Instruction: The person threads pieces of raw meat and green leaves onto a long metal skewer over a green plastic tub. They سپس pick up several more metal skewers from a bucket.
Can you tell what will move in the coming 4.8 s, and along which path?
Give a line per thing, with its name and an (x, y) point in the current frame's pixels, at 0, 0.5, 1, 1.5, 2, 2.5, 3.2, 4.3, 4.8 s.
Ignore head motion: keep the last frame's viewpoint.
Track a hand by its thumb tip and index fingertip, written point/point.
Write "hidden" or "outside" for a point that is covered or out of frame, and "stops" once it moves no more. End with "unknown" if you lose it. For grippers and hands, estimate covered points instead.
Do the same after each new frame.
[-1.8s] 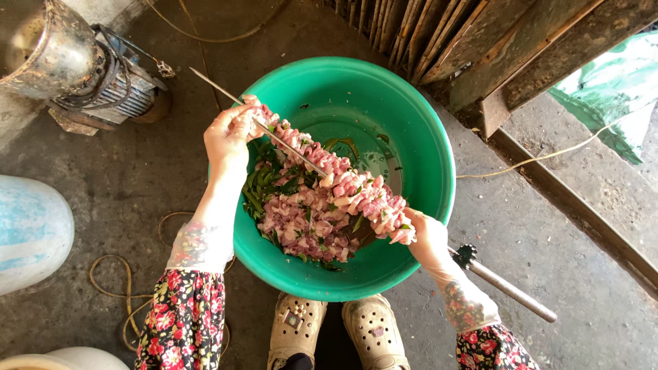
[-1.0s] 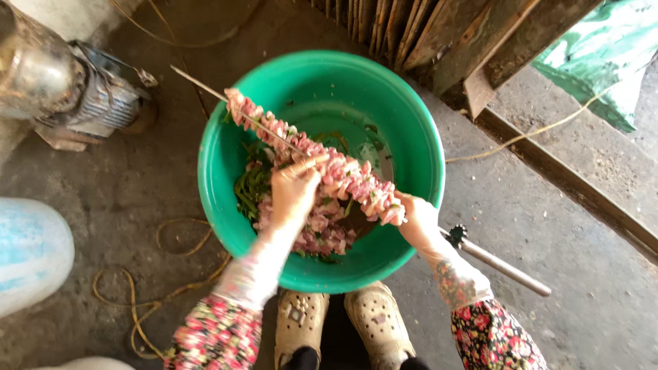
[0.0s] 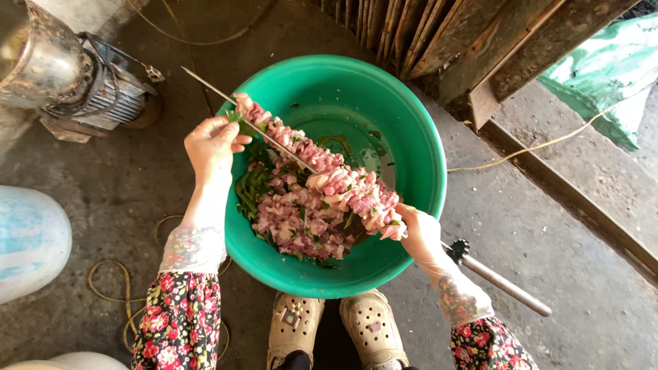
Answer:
green leaf: (233, 116) (273, 131) (275, 134) (279, 130) (276, 130) hidden hidden hidden hidden
pale fatty meat piece: hidden hidden hidden hidden (274, 186) (234, 149) (231, 117) hidden hidden
left hand: (234, 123)/(233, 121) (264, 137)/(262, 133) (298, 214)/(292, 207) (291, 215)/(289, 214) (275, 184)/(278, 184) (233, 155)/(240, 151) (230, 113)/(241, 116) (312, 222)/(314, 217) (253, 156)/(252, 154)

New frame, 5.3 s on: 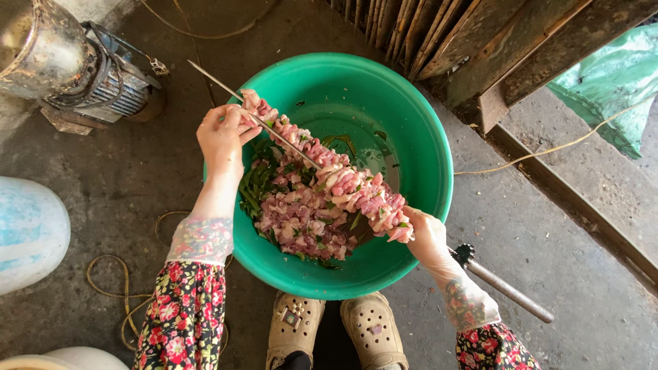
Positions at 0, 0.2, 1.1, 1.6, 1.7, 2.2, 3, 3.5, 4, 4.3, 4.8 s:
fatty meat piece with leaf: hidden hidden hidden (308, 208) (305, 201) (279, 159) (255, 113) (322, 155) hidden hidden hidden
pink raw meat piece: hidden hidden hidden hidden hidden hidden hidden hidden hidden (300, 198) (254, 148)
left hand: (237, 108)/(241, 109) (241, 104)/(247, 109) (311, 191)/(320, 187) (314, 214)/(312, 210) (303, 200)/(302, 198) (272, 162)/(275, 154) (243, 108)/(248, 103) (311, 160)/(319, 151) (313, 214)/(313, 211) (300, 198)/(303, 193) (249, 145)/(255, 136)

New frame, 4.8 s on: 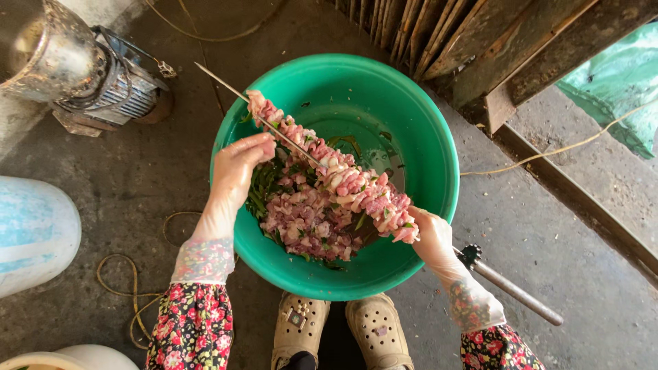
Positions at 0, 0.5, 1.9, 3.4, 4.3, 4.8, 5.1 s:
pink raw meat piece: (265, 150) (254, 112) hidden hidden hidden hidden hidden
left hand: (261, 146)/(266, 139) (250, 116)/(255, 107) (291, 210)/(294, 206) (261, 134)/(260, 119) (306, 238)/(313, 219) (311, 245)/(327, 229) (334, 170)/(329, 161)

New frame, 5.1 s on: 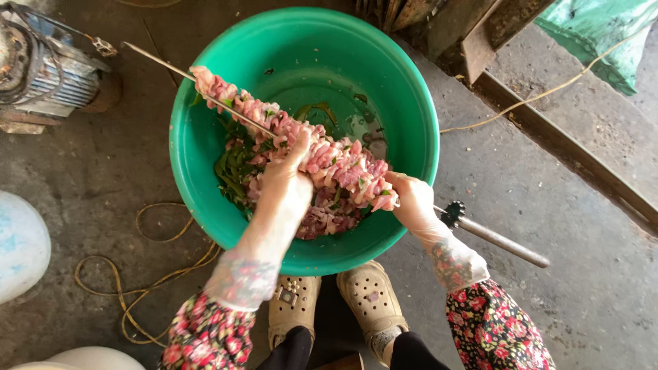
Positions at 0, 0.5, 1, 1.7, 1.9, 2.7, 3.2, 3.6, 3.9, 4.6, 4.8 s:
dark pink meat piece: hidden hidden hidden hidden (305, 196) (205, 105) (205, 94) (212, 102) (211, 109) hidden hidden
left hand: (301, 136)/(296, 127) (306, 159)/(323, 153) (284, 203)/(290, 196) (327, 220)/(323, 216) (309, 192)/(316, 188) (200, 106)/(198, 92) (199, 94)/(207, 78) (206, 103)/(215, 87) (209, 107)/(215, 94) (273, 109)/(283, 113) (275, 119)/(288, 114)

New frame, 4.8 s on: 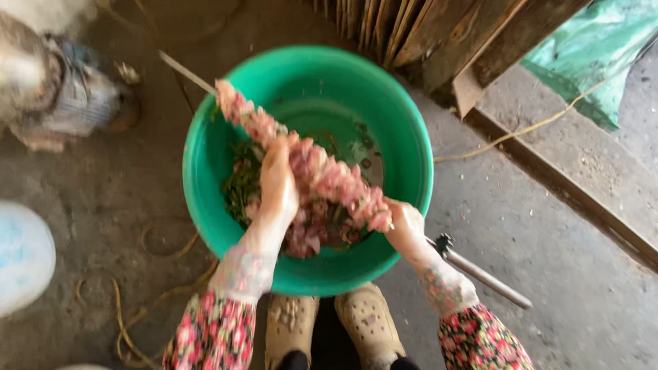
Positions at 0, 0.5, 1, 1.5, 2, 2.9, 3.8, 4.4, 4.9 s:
left hand: (276, 148)/(289, 144) (312, 231)/(304, 207) (273, 185)/(276, 172) (294, 199)/(300, 196) (294, 197)/(298, 196) (280, 199)/(277, 188) (225, 116)/(226, 105) (220, 116)/(221, 107) (217, 112)/(221, 100)

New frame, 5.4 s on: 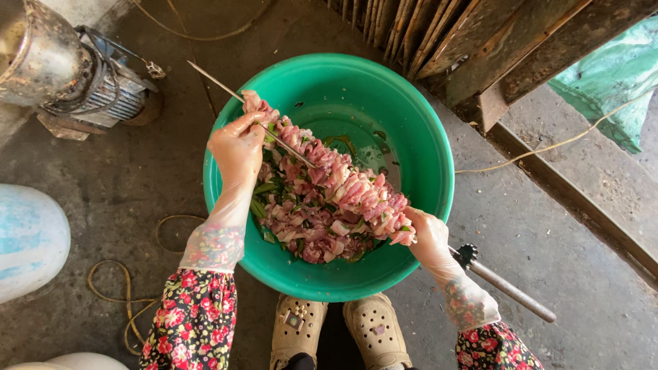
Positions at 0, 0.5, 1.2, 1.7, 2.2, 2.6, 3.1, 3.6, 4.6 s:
left hand: (260, 123)/(261, 116) (280, 164)/(271, 136) (241, 117)/(248, 123) (258, 120)/(267, 117) (242, 117)/(246, 119) (243, 99)/(251, 115) (260, 116)/(267, 112) (305, 176)/(300, 151) (310, 202)/(305, 192)
right hand: (391, 233)/(402, 209) (394, 228)/(401, 206) (394, 230)/(402, 208) (388, 229)/(399, 208) (390, 225)/(401, 202) (389, 225)/(400, 202) (386, 229)/(398, 205) (398, 220)/(403, 199) (397, 221)/(405, 205)

